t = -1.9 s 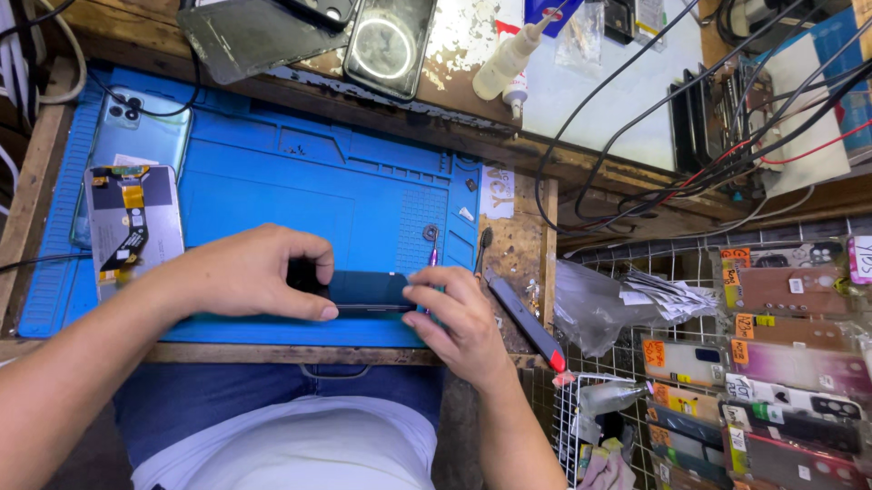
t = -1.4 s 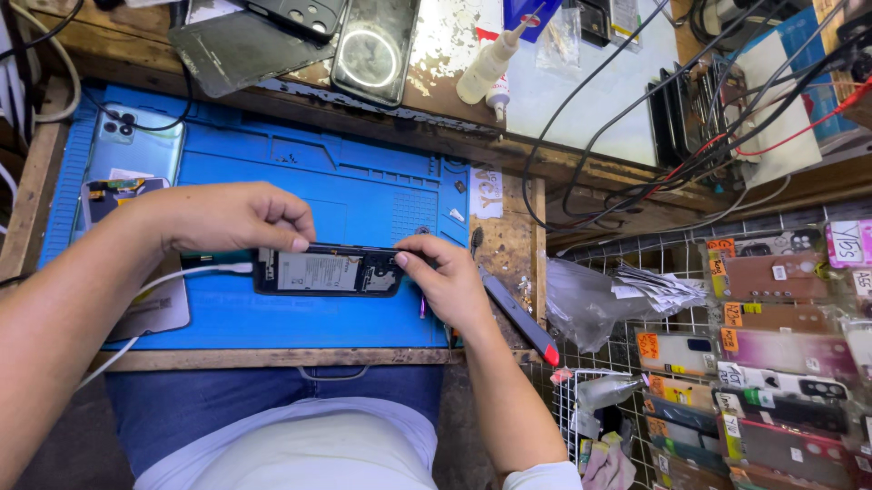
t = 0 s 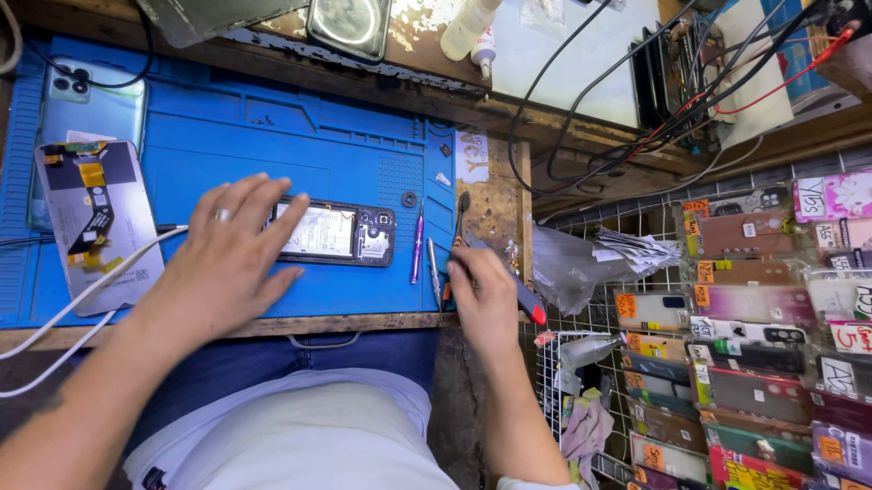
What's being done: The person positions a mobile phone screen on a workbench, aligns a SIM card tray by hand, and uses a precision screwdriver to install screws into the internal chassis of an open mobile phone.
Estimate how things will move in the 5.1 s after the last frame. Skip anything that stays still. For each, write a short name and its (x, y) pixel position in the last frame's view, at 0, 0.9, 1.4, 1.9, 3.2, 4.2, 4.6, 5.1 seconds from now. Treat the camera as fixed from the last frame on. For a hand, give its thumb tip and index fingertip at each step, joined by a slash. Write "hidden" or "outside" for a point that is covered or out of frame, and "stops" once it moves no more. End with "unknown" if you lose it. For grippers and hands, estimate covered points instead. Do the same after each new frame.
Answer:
silver precision screwdriver: (433, 272) (449, 248) (367, 132) (391, 145) (406, 139) (411, 140) (404, 142) (391, 148)
left hand: (297, 277)/(300, 203) (317, 333)/(309, 265) (250, 149)/(247, 127) (287, 91)/(273, 93) (270, 106)/(264, 102) (264, 89)/(257, 85) (268, 91)/(257, 89) (280, 120)/(280, 120)
right hand: (451, 266)/(454, 251) (448, 260)/(450, 219) (361, 142)/(389, 100) (384, 154)/(416, 113) (398, 149)/(431, 106) (404, 147)/(439, 105) (397, 150)/(430, 106) (385, 154)/(419, 108)

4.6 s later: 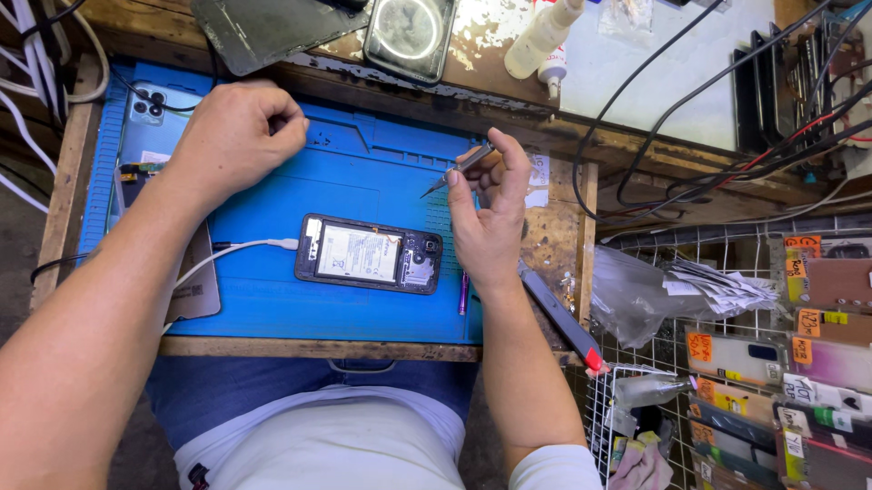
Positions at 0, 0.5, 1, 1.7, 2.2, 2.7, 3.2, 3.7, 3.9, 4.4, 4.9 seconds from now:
silver precision screwdriver: (459, 167) (445, 174) (446, 173) (446, 173) (446, 173) (443, 176) (388, 218) (367, 228) (332, 213) (316, 194) (321, 192)
left hand: (325, 115)/(315, 113) (335, 146)/(336, 143) (329, 129)/(328, 127) (347, 156)/(345, 147) (369, 170)/(359, 158) (347, 195)/(339, 188) (332, 268)/(317, 248) (333, 261)/(321, 230) (313, 237)/(300, 210) (300, 226)/(293, 181) (302, 229)/(295, 184)
right hand: (452, 176)/(491, 131) (439, 180)/(478, 133) (438, 180)/(478, 132) (436, 182)/(475, 133) (436, 182)/(473, 135) (440, 183)/(479, 135) (387, 233)/(428, 176) (366, 241)/(393, 190) (334, 227)/(343, 180) (317, 207)/(316, 165) (320, 204)/(322, 161)

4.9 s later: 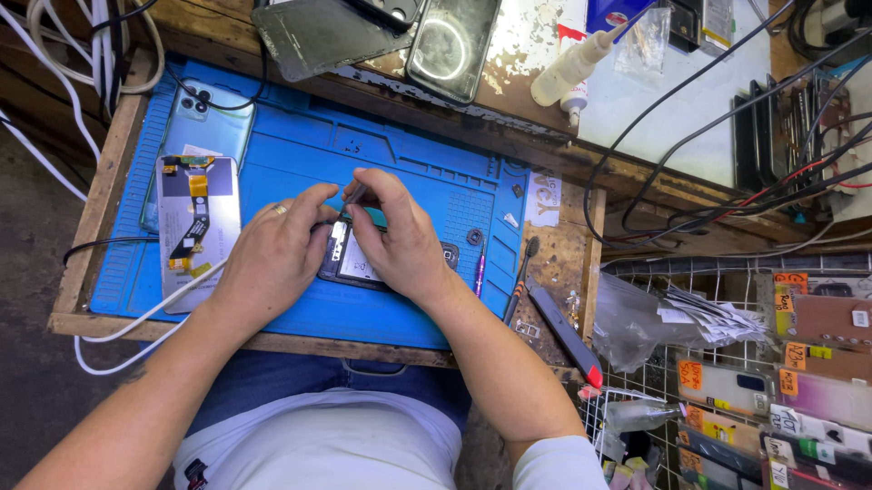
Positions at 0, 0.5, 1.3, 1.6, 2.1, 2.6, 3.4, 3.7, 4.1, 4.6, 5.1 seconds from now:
silver precision screwdriver: (353, 197) (338, 224) hidden hidden hidden hidden (463, 175) (428, 180) stops
left hand: (328, 232)/(328, 188) (355, 308)/(340, 263) (357, 312)/(341, 261) (356, 310)/(339, 260) (355, 309)/(338, 260) (356, 308)/(340, 262) (352, 171)/(351, 156) (359, 137)/(351, 134) (368, 129)/(357, 129) (378, 137)/(365, 136) (381, 123)/(372, 125)
right hand: (349, 209)/(359, 169) (337, 210)/(357, 206) (327, 214)/(336, 196) (340, 212)/(343, 197) (339, 218)/(338, 200) (344, 213)/(341, 195) (456, 177)/(489, 144) (418, 200)/(435, 142) stops

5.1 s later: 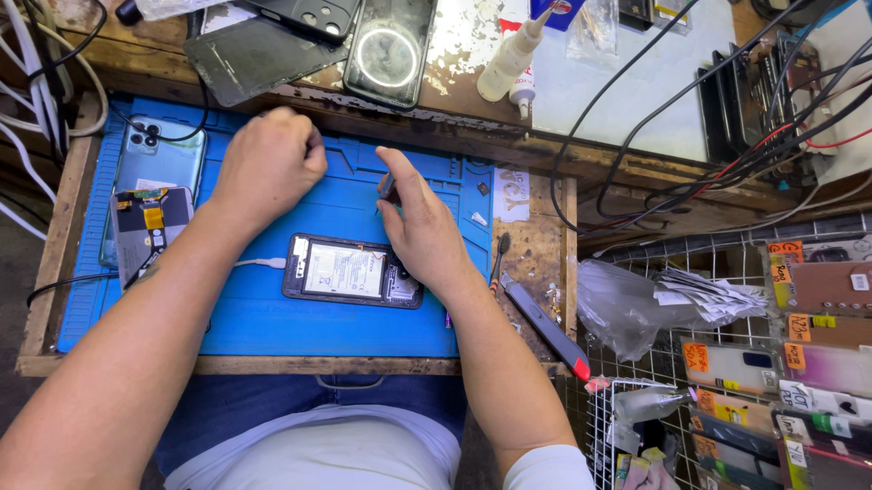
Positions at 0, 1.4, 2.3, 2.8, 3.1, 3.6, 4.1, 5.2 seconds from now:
silver precision screwdriver: (386, 189) (365, 206) (326, 218) (318, 226) (302, 226) hidden hidden hidden
left hand: (330, 136)/(321, 138) (304, 249)/(293, 224) (296, 245)/(307, 226) (301, 246)/(303, 210) (301, 248)/(302, 214) (312, 313)/(298, 268) (321, 319)/(303, 270) (322, 316)/(305, 271)
right hand: (380, 208)/(382, 148) (349, 227)/(383, 157) (325, 232)/(328, 185) (321, 237)/(317, 198) (313, 245)/(298, 222) (294, 228)/(315, 221) (304, 237)/(305, 215) (299, 227)/(309, 217)

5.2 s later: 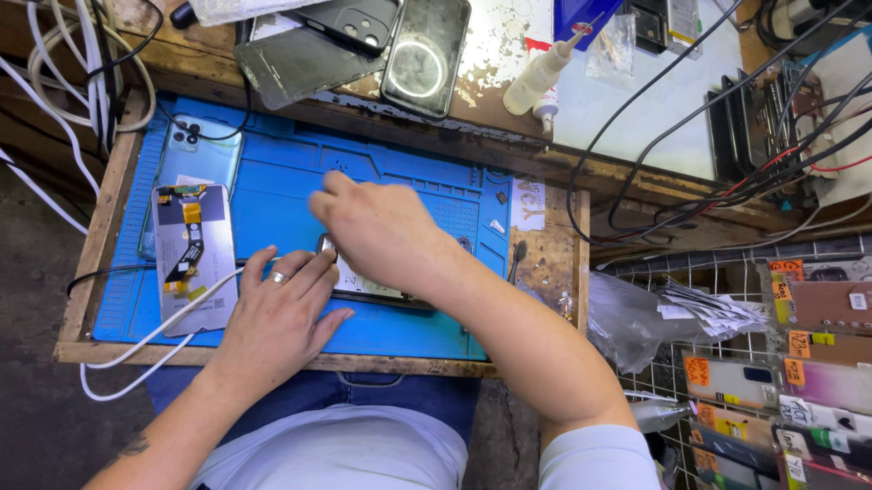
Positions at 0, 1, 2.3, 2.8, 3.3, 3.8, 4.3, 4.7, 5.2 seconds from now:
silver precision screwdriver: hidden (453, 176) (409, 197) (397, 209) (392, 216) (393, 219) (382, 226) (345, 233) (340, 236)
left hand: (347, 316)/(332, 271) (338, 181)/(337, 173) (322, 232)/(316, 229) (323, 241)/(331, 246) (323, 238)/(337, 251) (324, 236)/(339, 249) (334, 242)/(340, 251) (314, 266)/(326, 251) (309, 274)/(324, 252)
right hand: (330, 229)/(340, 219) (446, 185)/(471, 151) (403, 208)/(426, 167) (386, 225)/(414, 175) (379, 233)/(405, 182) (380, 237)/(407, 187) (370, 243)/(392, 188) (340, 247)/(340, 206) (335, 251)/(332, 213)

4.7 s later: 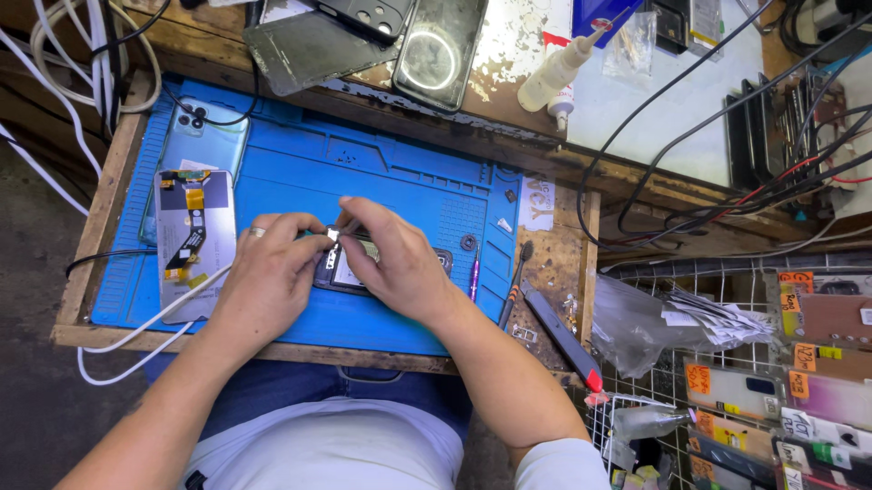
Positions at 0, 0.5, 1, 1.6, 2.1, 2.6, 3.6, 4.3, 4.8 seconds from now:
silver precision screwdriver: (350, 226) (345, 229) hidden hidden hidden hidden (443, 186) (428, 195) (415, 188)
left hand: (316, 259)/(330, 243) (311, 266)/(327, 244) (322, 287)/(317, 239) (325, 296)/(317, 239) (326, 295)/(318, 237) (327, 294)/(317, 240) (334, 151)/(333, 146) (345, 146)/(340, 147) (319, 137)/(325, 139)
right hand: (344, 240)/(346, 198) (339, 244)/(338, 206) (329, 245)/(341, 235) (324, 246)/(325, 235) (329, 241)/(331, 233) (321, 241)/(315, 224) (439, 192)/(461, 157) (425, 204)/(441, 165) (409, 195)/(429, 162)

